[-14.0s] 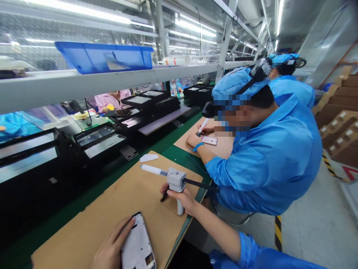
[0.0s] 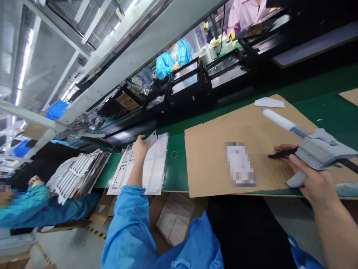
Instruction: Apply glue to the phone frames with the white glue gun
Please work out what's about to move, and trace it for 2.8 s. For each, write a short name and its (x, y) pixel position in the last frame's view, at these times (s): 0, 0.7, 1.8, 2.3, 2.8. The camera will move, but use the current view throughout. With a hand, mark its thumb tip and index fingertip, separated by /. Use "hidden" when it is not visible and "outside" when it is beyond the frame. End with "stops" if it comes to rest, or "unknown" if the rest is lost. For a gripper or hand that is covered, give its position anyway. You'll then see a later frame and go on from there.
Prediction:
white phone frame with dark rim: (240, 164) (240, 164) (228, 107) (229, 98) (229, 98)
white phone frame with dark rim: (150, 140) (193, 146) (198, 148) (198, 148) (201, 149)
left hand: (149, 142)/(144, 137) (186, 142)/(185, 143) (242, 160)/(238, 153) (243, 126)/(238, 118) (207, 156)/(199, 144)

